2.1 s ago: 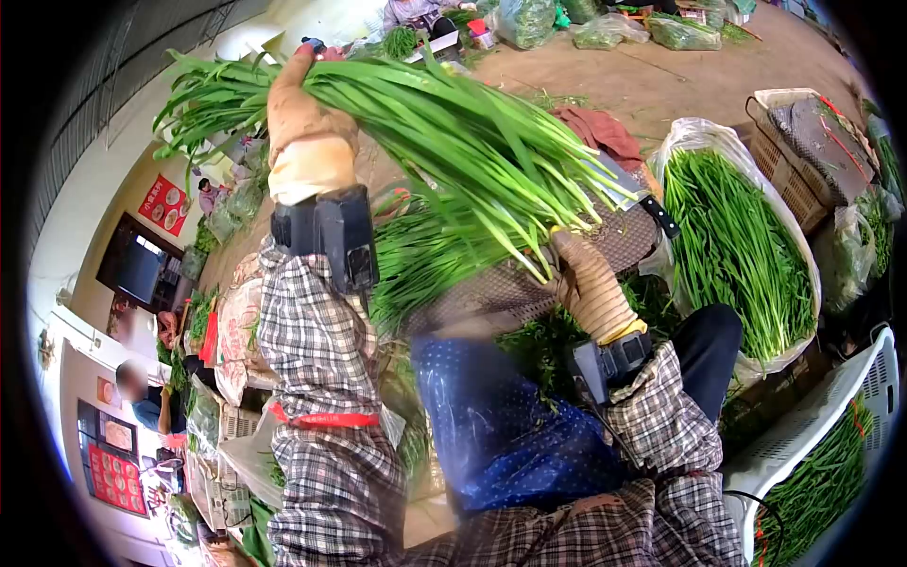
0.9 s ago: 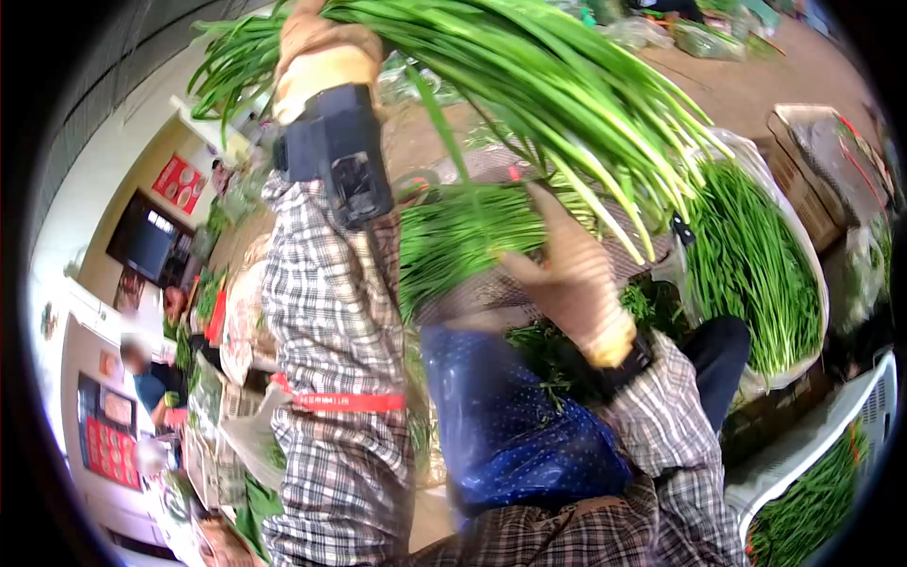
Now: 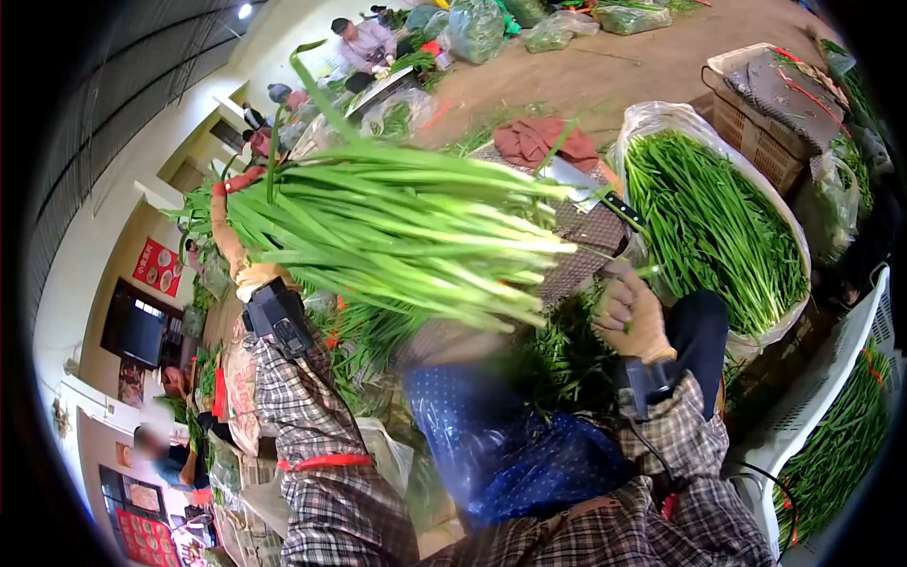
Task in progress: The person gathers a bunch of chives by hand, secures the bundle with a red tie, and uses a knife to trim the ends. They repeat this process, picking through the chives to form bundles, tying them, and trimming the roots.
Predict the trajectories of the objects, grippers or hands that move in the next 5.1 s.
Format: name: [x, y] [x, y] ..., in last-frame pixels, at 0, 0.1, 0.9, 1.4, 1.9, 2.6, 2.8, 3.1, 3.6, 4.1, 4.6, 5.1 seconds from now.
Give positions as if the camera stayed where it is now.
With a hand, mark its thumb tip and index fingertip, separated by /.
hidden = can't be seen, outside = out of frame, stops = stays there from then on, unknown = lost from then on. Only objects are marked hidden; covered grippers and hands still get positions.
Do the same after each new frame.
bunch of green chives: [376, 220] [359, 243] [364, 264] [361, 271] [348, 288] [361, 289] [358, 297] [334, 315] [339, 330] [338, 326] [341, 326] [353, 315]
left hand: [220, 181]/[230, 189] [215, 199]/[227, 207] [215, 221]/[226, 230] [212, 230]/[225, 236] [202, 256]/[214, 258] [221, 232]/[230, 237] [207, 250]/[215, 251] [183, 280]/[189, 275] [195, 284]/[205, 283] [194, 289]/[202, 288] [199, 293]/[207, 290] [217, 266]/[222, 262]
right hand: [622, 260]/[616, 267] [618, 293]/[603, 298] [556, 302]/[548, 290] [511, 317]/[501, 302] [576, 352]/[579, 348] [471, 327]/[465, 301] [512, 323]/[519, 313] [555, 329]/[564, 297] [546, 293]/[545, 290] [494, 329]/[494, 309] [545, 301]/[541, 312] [583, 304]/[589, 289]

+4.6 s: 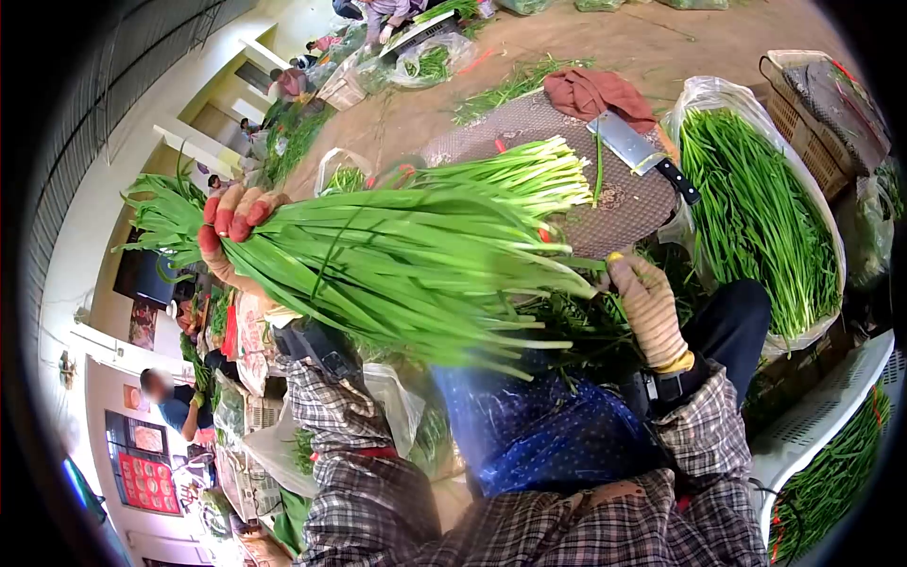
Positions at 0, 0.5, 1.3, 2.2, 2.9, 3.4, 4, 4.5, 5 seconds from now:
bunch of green chives: [376, 269] [389, 257] [409, 250] [378, 260] [378, 264] [391, 267] [385, 291] [382, 263] [397, 239]
left hand: [205, 227]/[215, 224] [230, 196]/[236, 191] [272, 169]/[281, 169] [184, 201]/[192, 202] [183, 213]/[193, 210] [205, 204]/[214, 194] [185, 227]/[196, 217] [210, 191]/[216, 190] [248, 176]/[257, 183]
right hand: [604, 263]/[597, 275] [648, 274]/[654, 259] [522, 294]/[516, 291] [583, 253]/[586, 214] [565, 279]/[563, 257] [564, 249]/[567, 214] [630, 274]/[647, 221] [590, 302]/[602, 254] [576, 326]/[562, 312]

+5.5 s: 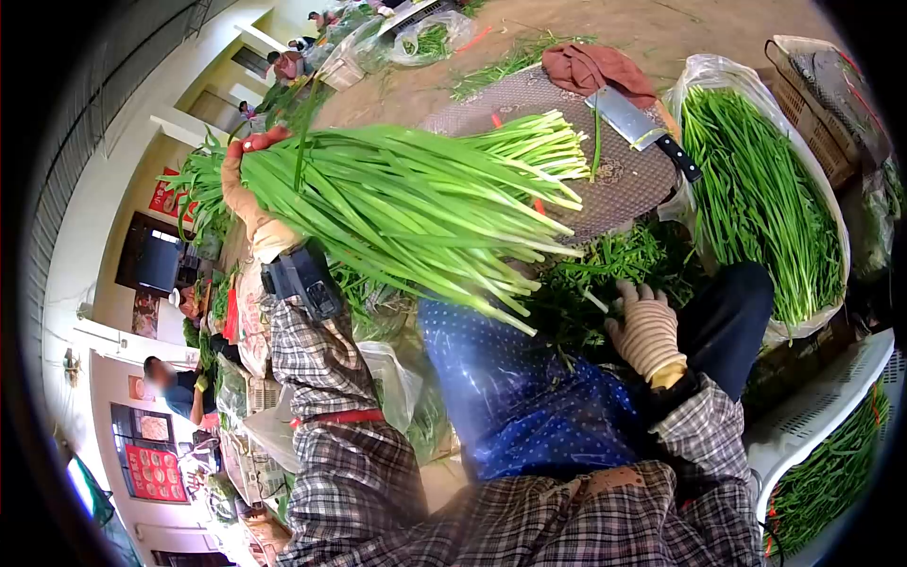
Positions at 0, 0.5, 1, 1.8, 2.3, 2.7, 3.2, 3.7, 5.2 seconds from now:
bunch of green chives: [390, 201] [412, 154] [425, 112] [438, 111] [426, 108] [433, 100] [451, 99] [451, 97] [489, 57]
left hand: [235, 140]/[243, 148] [266, 72]/[277, 72] outside [338, 18]/[344, 24] [327, 14]/[336, 18] [329, 7]/[334, 12] [359, 7]/outside [346, 4]/[352, 10] outside
right hand: [603, 306]/[615, 287] [569, 262]/[552, 245] [561, 234]/[548, 217] [531, 213]/[521, 184] [619, 300]/[620, 289] [589, 226]/[602, 201] [638, 262]/[650, 236] [628, 260]/[630, 247] [585, 234]/[584, 240]

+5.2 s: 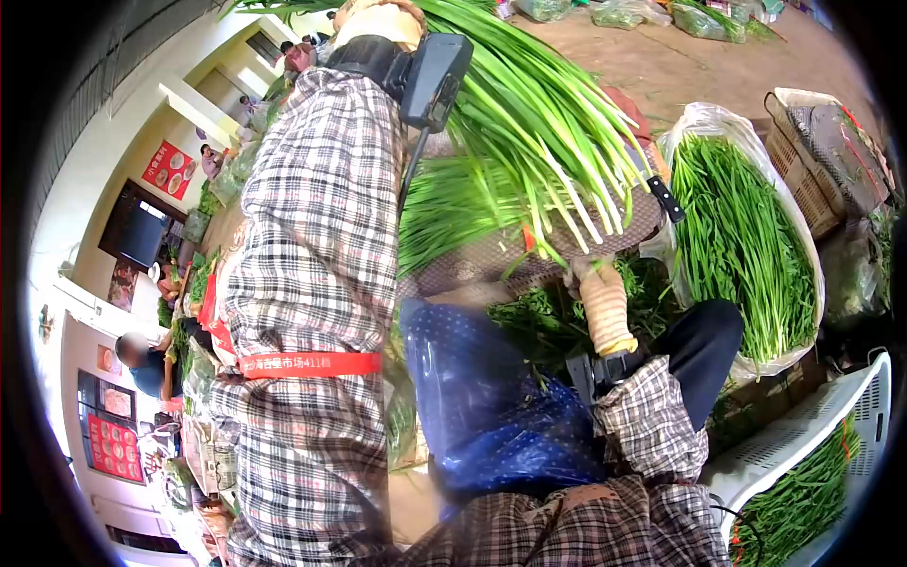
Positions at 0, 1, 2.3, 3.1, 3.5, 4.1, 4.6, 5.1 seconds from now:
bunch of green chives: [503, 85] [484, 55] [427, 118] [427, 150] [389, 169] [387, 251] [399, 289] [444, 385]
left hand: [384, 7]/[392, 8] outside [305, 42]/[323, 40] [322, 52]/[332, 53] [266, 86]/[273, 89] [219, 137]/[229, 134] [286, 274]/[305, 271] [336, 440]/[359, 440]
right hand: [569, 262]/[568, 268] [579, 225]/[561, 214] [588, 263]/[577, 264] [583, 204]/[558, 205] [653, 270]/[630, 279] [541, 304]/[534, 290] [570, 314]/[493, 286] [539, 319]/[515, 319]

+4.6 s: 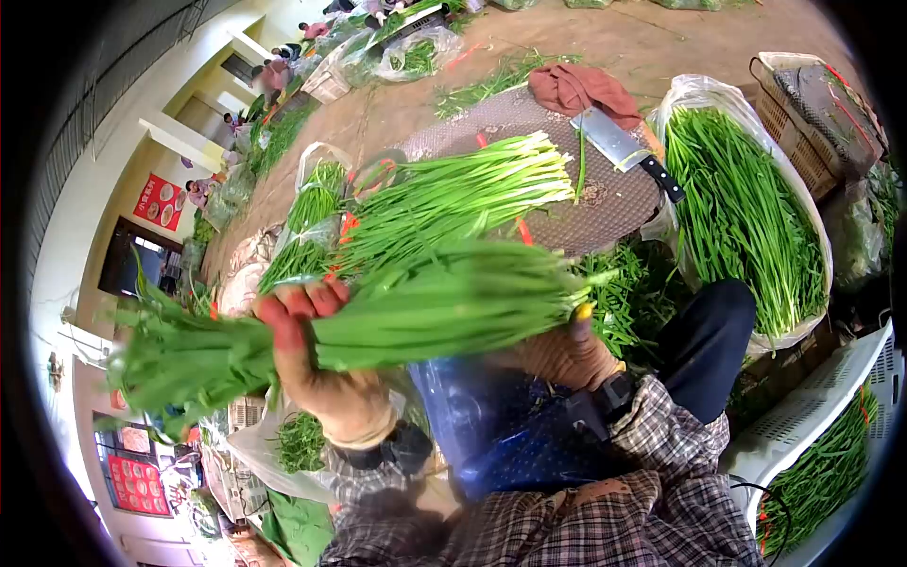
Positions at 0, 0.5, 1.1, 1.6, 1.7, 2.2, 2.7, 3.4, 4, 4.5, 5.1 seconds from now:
bunch of green chives: [390, 315] [454, 397] [483, 399] [503, 357] [482, 347] [381, 268] [427, 226] [434, 222] stops
left hand: [267, 318]/[288, 310] [351, 464]/[375, 460] [518, 357]/[491, 300] [528, 385]/[477, 321] [512, 377]/[479, 325] [400, 255]/[392, 221] [441, 221]/[429, 193] [441, 223]/[428, 196] [443, 223]/[430, 197] [442, 225]/[430, 197] [444, 224]/[418, 194]
right hand: [576, 318]/[492, 294] [544, 319]/[520, 320] [533, 317]/[507, 308] [500, 335]/[498, 308] [483, 344]/[483, 305] [540, 199]/[539, 188] [532, 193]/[532, 181] [621, 132]/[621, 135] [554, 193]/[559, 189] [534, 165]/[542, 161] [595, 153]/[597, 153]

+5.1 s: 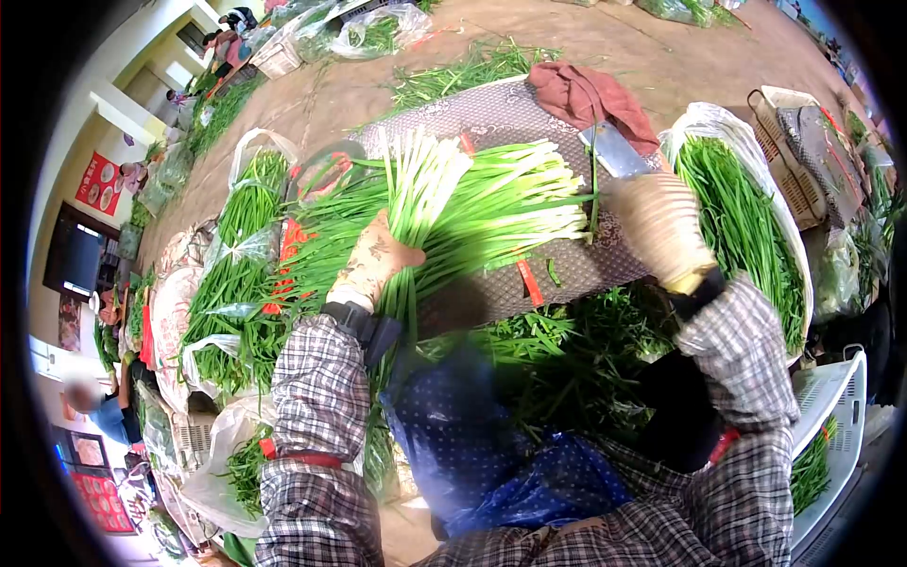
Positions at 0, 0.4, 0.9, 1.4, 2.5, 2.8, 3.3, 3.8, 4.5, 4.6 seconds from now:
bunch of green chives: [408, 241] [408, 241] [405, 241] [407, 242] [378, 251] [359, 243] [375, 233] [385, 235] [370, 254] [378, 253]
left hand: [419, 253]/[384, 208] [418, 254]/[400, 211] [419, 249]/[406, 210] [419, 251]/[397, 210] [395, 253]/[382, 215] [377, 238]/[368, 192] [391, 233]/[382, 193] [401, 241]/[385, 199] [385, 248]/[359, 211] [391, 250]/[366, 214]
right hand: [629, 193]/[630, 192] [636, 340]/[633, 331] [530, 201]/[535, 188] [521, 197]/[536, 192] [501, 248]/[497, 239] [471, 301]/[460, 302] [468, 193]/[471, 175] [485, 235]/[475, 219] [482, 242]/[479, 221] [481, 243]/[477, 225]

